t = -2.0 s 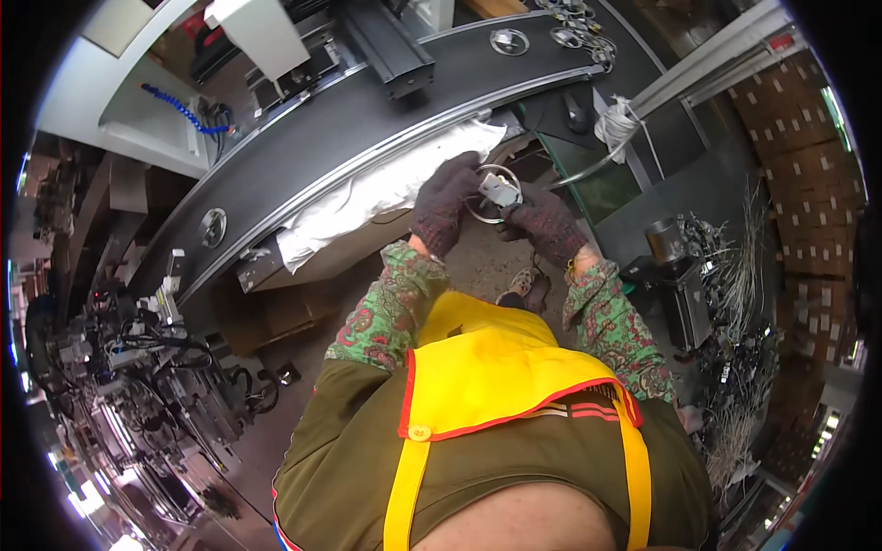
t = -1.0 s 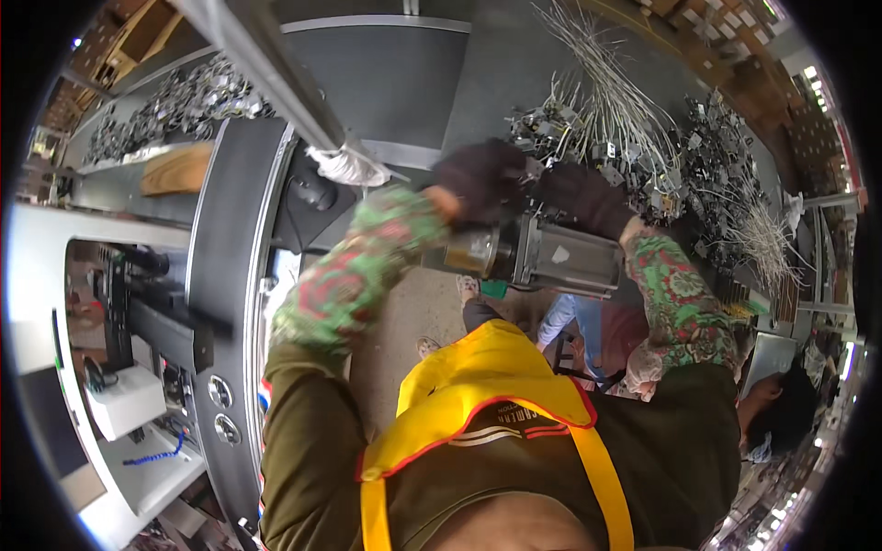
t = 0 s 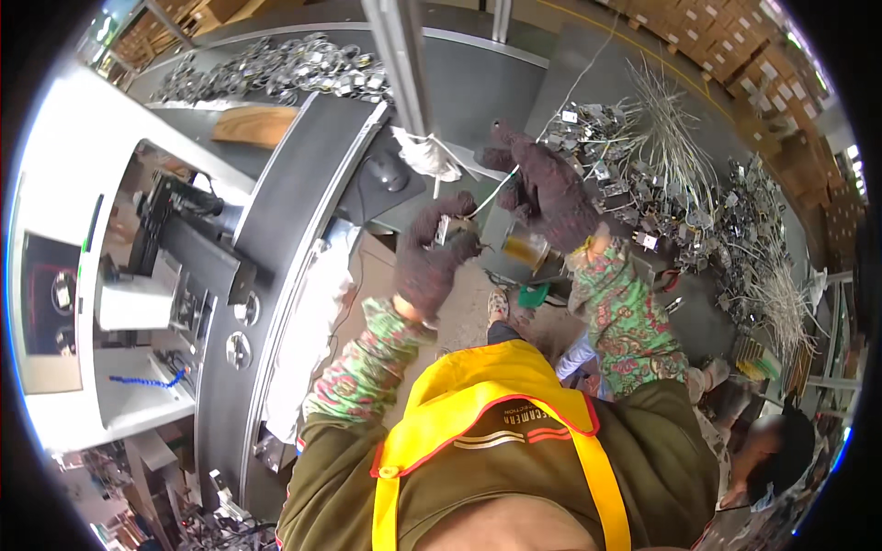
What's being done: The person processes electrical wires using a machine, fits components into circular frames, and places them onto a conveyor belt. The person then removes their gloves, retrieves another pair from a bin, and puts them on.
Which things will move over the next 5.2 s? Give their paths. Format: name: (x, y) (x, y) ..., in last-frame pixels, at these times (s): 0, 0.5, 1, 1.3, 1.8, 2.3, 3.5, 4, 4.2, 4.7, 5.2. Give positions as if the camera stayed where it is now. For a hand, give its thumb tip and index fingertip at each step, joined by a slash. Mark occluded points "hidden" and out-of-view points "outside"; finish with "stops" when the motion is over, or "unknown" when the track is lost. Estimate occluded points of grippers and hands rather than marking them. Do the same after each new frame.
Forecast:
metal thermostat with capillary wire: (449, 229) (446, 373) (380, 412) (388, 408) (508, 284) (465, 274) (416, 303) (393, 317) (383, 319) (361, 343) (351, 320)
left hand: (474, 235)/(467, 207) (442, 360)/(474, 336) (394, 410)/(395, 403) (403, 405)/(400, 399) (530, 237)/(518, 217) (513, 304)/(524, 273) (409, 317)/(398, 292) (394, 332)/(378, 300) (381, 328)/(366, 299) (341, 332)/(350, 326) (339, 325)/(339, 316)
right hand: (518, 144)/(496, 146) (459, 275)/(441, 260) (492, 262)/(494, 279) (488, 291)/(501, 297) (524, 299)/(524, 273) (454, 280)/(432, 241) (419, 314)/(398, 283) (399, 327)/(373, 292) (391, 330)/(361, 299) (356, 343)/(338, 319) (375, 342)/(356, 329)

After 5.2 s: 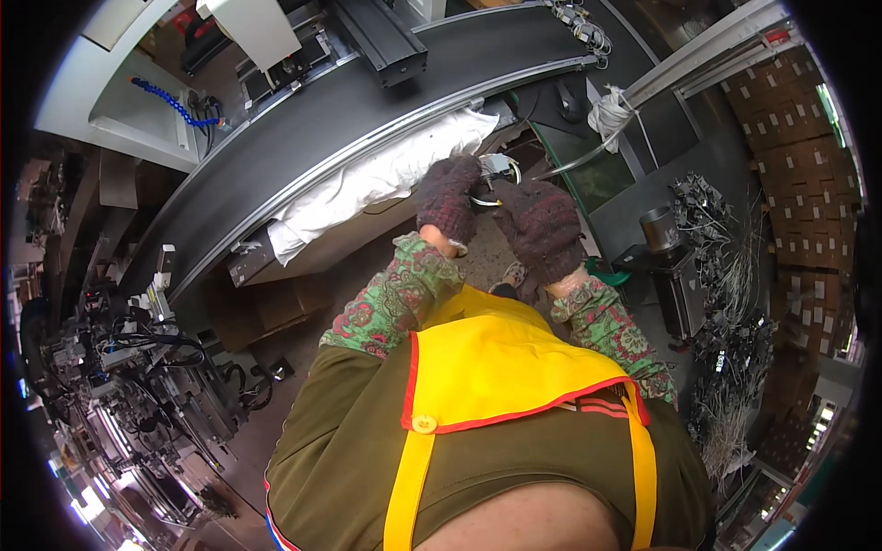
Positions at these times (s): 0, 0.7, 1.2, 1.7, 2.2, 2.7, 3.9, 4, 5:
metal thermostat with capillary wire: (496, 176) (674, 195) (776, 260) (777, 216) (789, 245) (775, 252) (774, 253) (782, 244) (316, 148)
small red-handled cutter: hidden hidden hidden hidden (715, 280) (681, 281) (685, 279) hidden hidden
left hand: (479, 173)/(472, 167) (530, 212)/(542, 187) (659, 209)/(656, 196) (656, 235)/(668, 210) (667, 261)/(689, 241) (635, 247)/(678, 243) (650, 270)/(686, 251) (653, 257)/(687, 237) (309, 161)/(299, 159)
right hand: (510, 210)/(504, 186) (551, 226)/(557, 211) (683, 348)/(684, 348) (646, 384)/(648, 383) (703, 298)/(706, 271) (662, 297)/(671, 267) (689, 288)/(701, 266) (732, 311)/(739, 303) (688, 254)/(693, 239)

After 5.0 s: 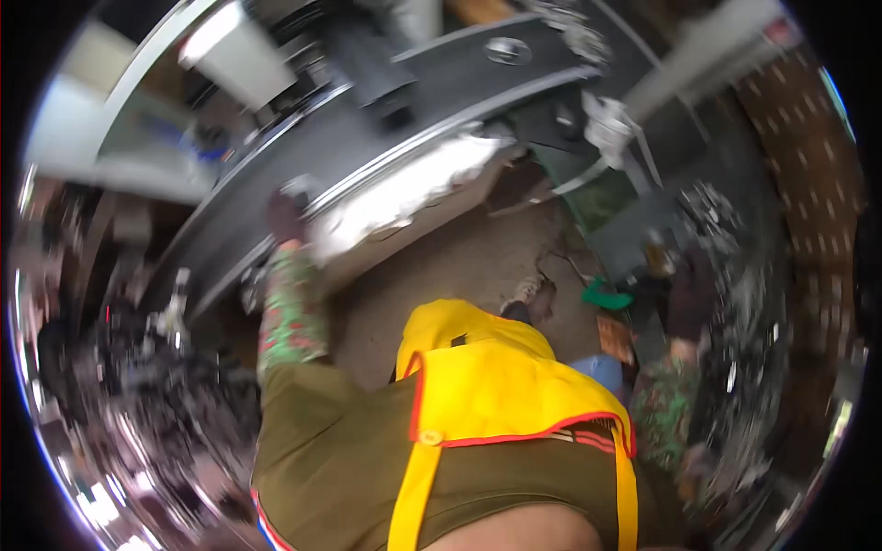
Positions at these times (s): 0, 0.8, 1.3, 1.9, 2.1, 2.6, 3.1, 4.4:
metal thermostat with capillary wire: (299, 191) (429, 130) (429, 130) (429, 130) (429, 130) (429, 130) (429, 130) hidden
metal thermostat with capillary wire: hidden (678, 253) (764, 225) (477, 310) (480, 320) (611, 264) (631, 259) (638, 264)
left hand: (297, 201)/(288, 199) (542, 173)/(549, 162) (687, 237)/(679, 215) (429, 305)/(431, 296) (420, 316)/(430, 311) (593, 266)/(589, 255) (585, 231)/(594, 231) (576, 252)/(586, 235)
right hand: (684, 263)/(688, 246) (676, 242)/(680, 241) (710, 203)/(695, 192) (621, 258)/(613, 250) (620, 252)/(610, 244) (599, 280)/(600, 275) (612, 220)/(650, 174) (601, 249)/(598, 214)

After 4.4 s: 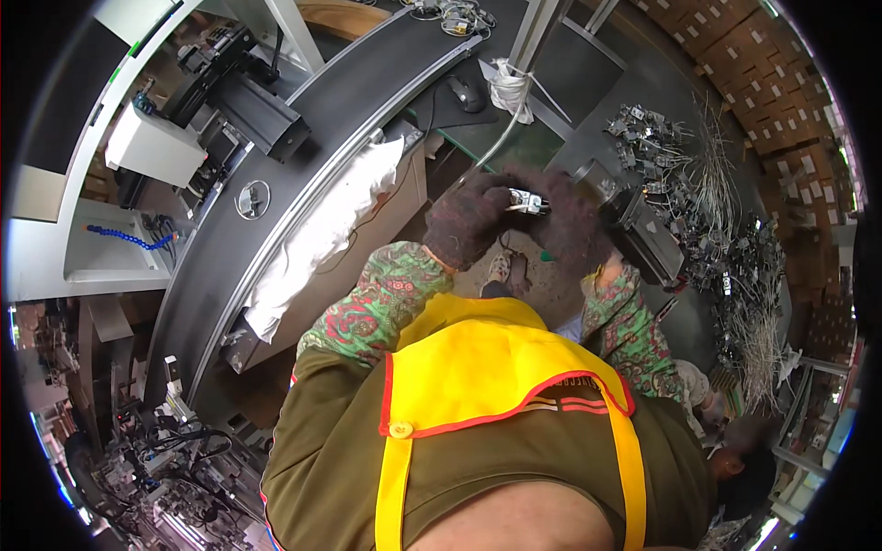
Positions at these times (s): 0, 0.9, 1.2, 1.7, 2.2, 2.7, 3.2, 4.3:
metal thermostat with capillary wire: (524, 201) (215, 273) (224, 242) (282, 171) stops
metal thermostat with capillary wire: hidden hidden hidden hidden (632, 110) (509, 260) (396, 319) hidden
left hand: (509, 215)/(514, 196) (205, 272)/(209, 270) (242, 220)/(233, 211) (511, 159)/(522, 147) (611, 143)/(615, 113) (514, 245)/(529, 242) (394, 329)/(396, 319) (539, 196)/(550, 193)
right hand: (529, 205)/(516, 171) (463, 230)/(448, 193) (597, 158)/(601, 134) (665, 144)/(664, 142) (689, 109)/(689, 89) (548, 183)/(537, 163) (571, 196)/(561, 200) (533, 174)/(537, 127)

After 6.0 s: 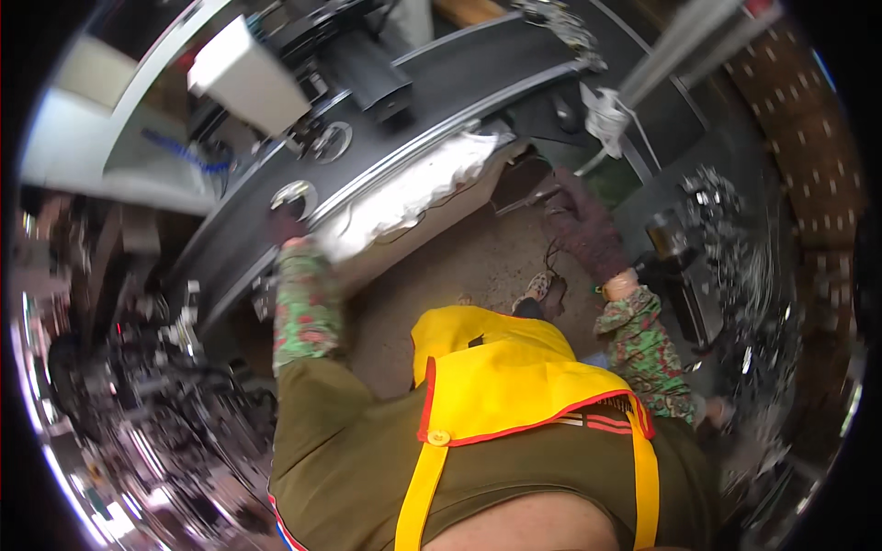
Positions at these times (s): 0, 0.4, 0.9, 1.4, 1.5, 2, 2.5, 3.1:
metal thermostat with capillary wire: (294, 201) (369, 139) stops
metal thermostat with capillary wire: hidden hidden (720, 242) (688, 244) (669, 262) (482, 288) (441, 313) (619, 257)
left hand: (282, 216)/(277, 208) (352, 160)/(342, 143) (709, 245)/(727, 230) (674, 252)/(693, 242) (668, 257)/(695, 239) (495, 299)/(487, 279) (429, 323)/(429, 314) (641, 257)/(643, 241)
right hand: (544, 212)/(547, 170) (723, 271)/(740, 260) (734, 280)/(735, 271) (707, 241)/(700, 227) (706, 225)/(690, 212) (594, 252)/(591, 239) (642, 237)/(637, 253) (657, 266)/(663, 254)

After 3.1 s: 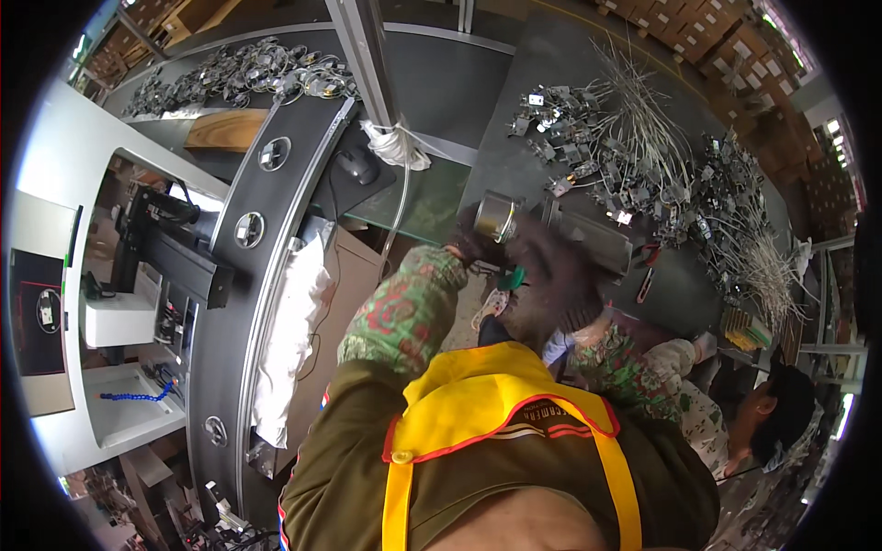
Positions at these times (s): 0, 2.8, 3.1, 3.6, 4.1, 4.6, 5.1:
metal thermostat with capillary wire: (485, 264) (206, 322) stops
metal thermostat with capillary wire: hidden hidden hidden hidden hidden (524, 129) (433, 203)
pile of coiled thermostats: (241, 74) (241, 74) (254, 62) (242, 71) (250, 72) stops
left hand: (512, 243)/(507, 222) (325, 156)/(285, 138) (323, 93)/(296, 77) (305, 73)/(295, 76) (389, 250)/(390, 242) (458, 171)/(455, 166) (425, 196)/(428, 186)
right hand: (512, 260)/(514, 240) (390, 124)/(382, 123) (356, 95)/(352, 81) (405, 103)/(407, 90) (464, 177)/(456, 154) (537, 128)/(538, 110) (464, 230)/(446, 196)

